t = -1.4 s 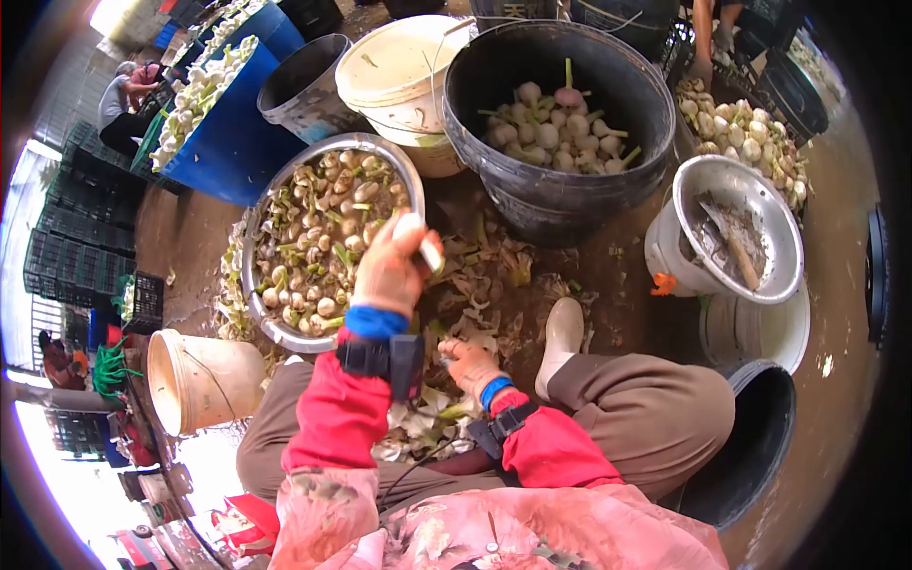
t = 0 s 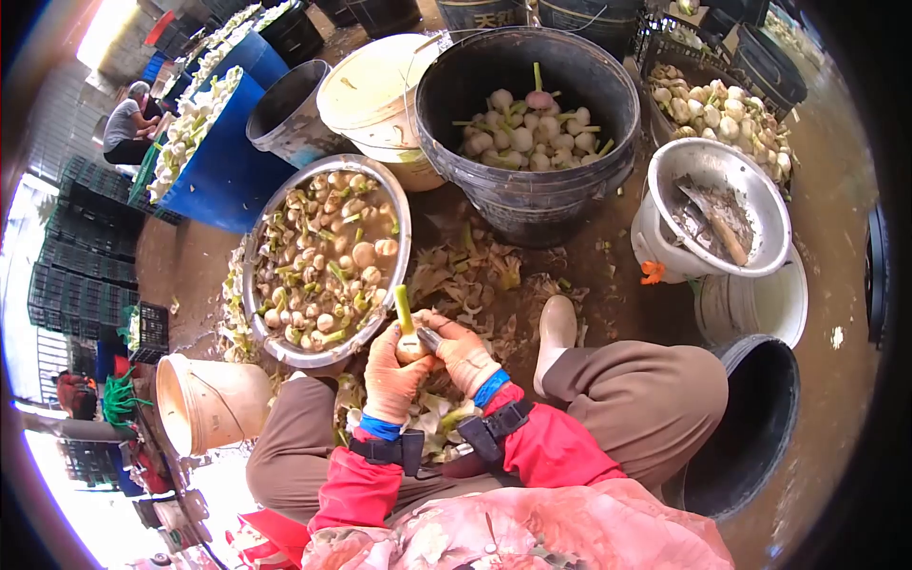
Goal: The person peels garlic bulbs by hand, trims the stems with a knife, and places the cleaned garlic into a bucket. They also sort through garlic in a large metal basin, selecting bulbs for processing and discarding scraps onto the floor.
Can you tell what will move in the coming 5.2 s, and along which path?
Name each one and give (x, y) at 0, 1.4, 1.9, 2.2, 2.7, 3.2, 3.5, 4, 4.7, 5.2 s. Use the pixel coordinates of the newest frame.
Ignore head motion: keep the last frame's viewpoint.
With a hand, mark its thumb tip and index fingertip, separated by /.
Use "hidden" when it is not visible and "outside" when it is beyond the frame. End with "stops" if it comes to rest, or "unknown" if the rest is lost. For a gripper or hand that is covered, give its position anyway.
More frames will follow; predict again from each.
small paring knife: (428, 336) (433, 344) (454, 337) (427, 343) (447, 333) (408, 356) (442, 369) (449, 367) (428, 341) (426, 352)
garlic bulb with green stem: (410, 346) (395, 332) (402, 383) (405, 359) (363, 364) (391, 353) hidden hidden hidden hidden
left hand: (431, 357)/(405, 324) (412, 333)/(383, 316) (393, 391)/(404, 352) (388, 355)/(393, 344) (349, 369)/(361, 353) (368, 358)/(376, 351) (211, 385)/(215, 374) (356, 258)/(352, 241) (416, 356)/(398, 329) (392, 359)/(400, 340)
right hand: (423, 335)/(418, 316) (424, 344)/(417, 326) (458, 338)/(459, 326) (420, 340)/(418, 320) (454, 334)/(447, 313) (409, 361)/(399, 347) (441, 365)/(432, 357) (452, 369)/(441, 352) (423, 341)/(417, 317) (422, 352)/(415, 325)

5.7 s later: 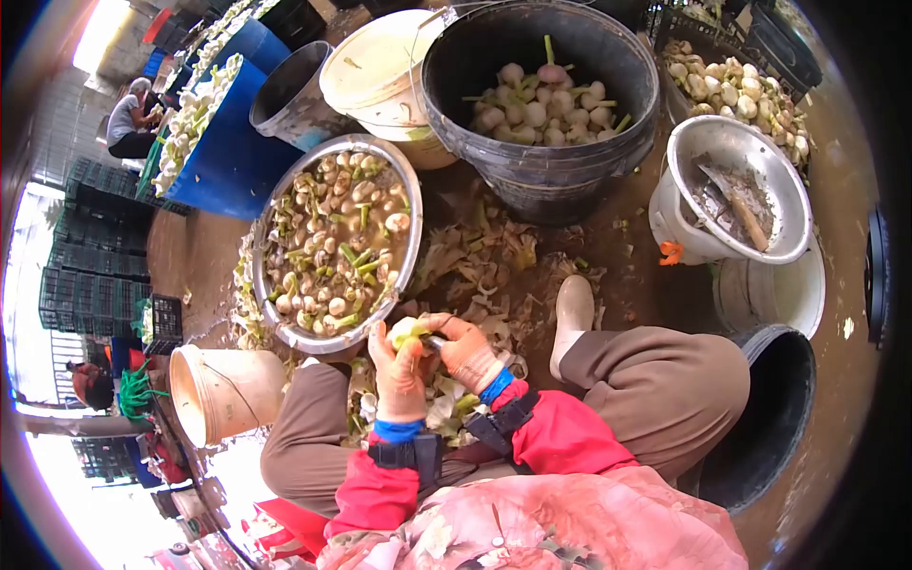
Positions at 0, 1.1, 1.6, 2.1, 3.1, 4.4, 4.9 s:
small paring knife: (433, 342) (447, 320) (451, 362) (444, 354) (427, 334) (431, 339) hidden
garlic bulb with green stem: (405, 333) (396, 343) (315, 338) hidden hidden hidden hidden
garlic bulb with green stem: hidden hidden hidden hidden (409, 346) (396, 326) (368, 369)
left hand: (400, 341)/(390, 320) (362, 336)/(376, 329) (296, 359)/(312, 341) (245, 284)/(253, 284) (431, 353)/(399, 320) (409, 332)/(366, 312) (330, 354)/(360, 345)
right hand: (425, 342)/(417, 327) (441, 318)/(436, 292) (444, 359)/(438, 348) (471, 364)/(450, 352) (422, 336)/(415, 310) (420, 337)/(417, 322) (470, 342)/(464, 321)

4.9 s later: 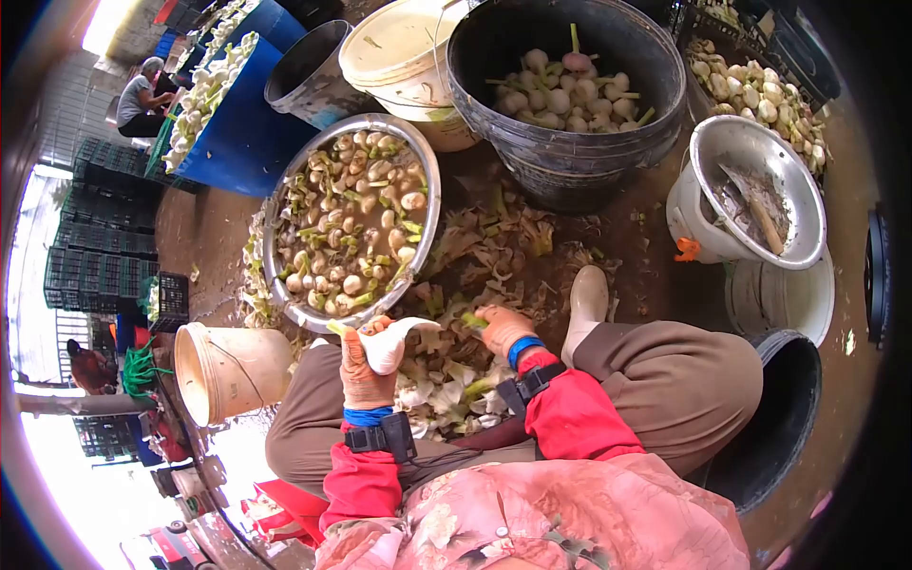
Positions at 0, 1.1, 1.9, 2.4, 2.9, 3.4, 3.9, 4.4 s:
small paring knife: hidden hidden hidden (452, 307) (464, 313) (458, 311) (444, 317) (436, 321)
garlic bulb with green stem: hidden hidden hidden (423, 306) (426, 326) (428, 321) (425, 326) (418, 343)
left hand: (342, 334)/(374, 325) (248, 356)/(253, 347) (410, 200)/(401, 194) (435, 312)/(414, 290) (394, 319)/(421, 308) (399, 316)/(434, 309) (417, 317)/(407, 303) (404, 340)/(416, 316)
right hand: (483, 328)/(478, 306) (478, 323)/(467, 312) (480, 327)/(471, 312) (454, 312)/(451, 276) (458, 309)/(449, 293) (458, 315)/(449, 296) (438, 311)/(433, 300) (434, 316)/(429, 298)

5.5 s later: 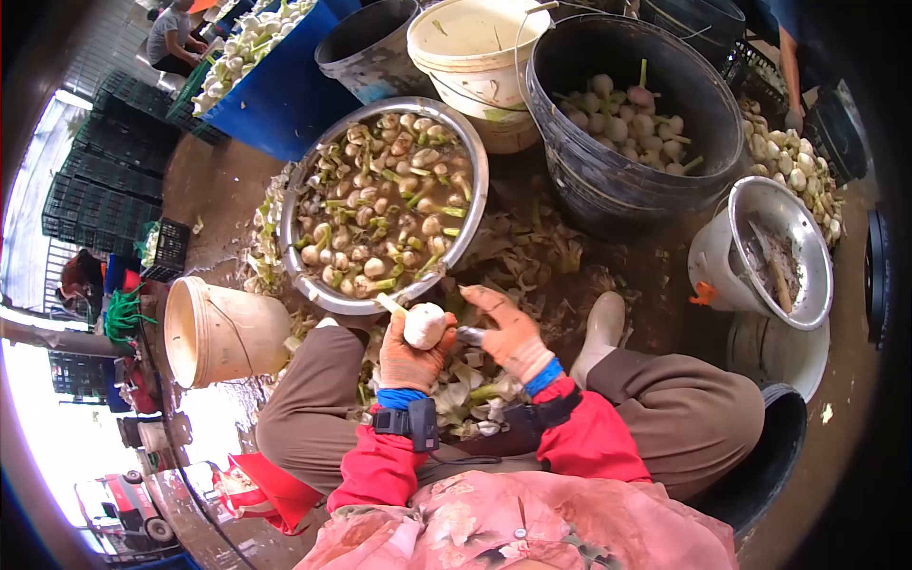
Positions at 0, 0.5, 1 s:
garlic bulb with green stem: (425, 325) (307, 316) hidden
left hand: (394, 312)/(424, 308) (307, 308)/(306, 305) (380, 206)/(382, 202)
right hand: (477, 326)/(470, 294) (472, 338)/(471, 329) (488, 350)/(475, 330)

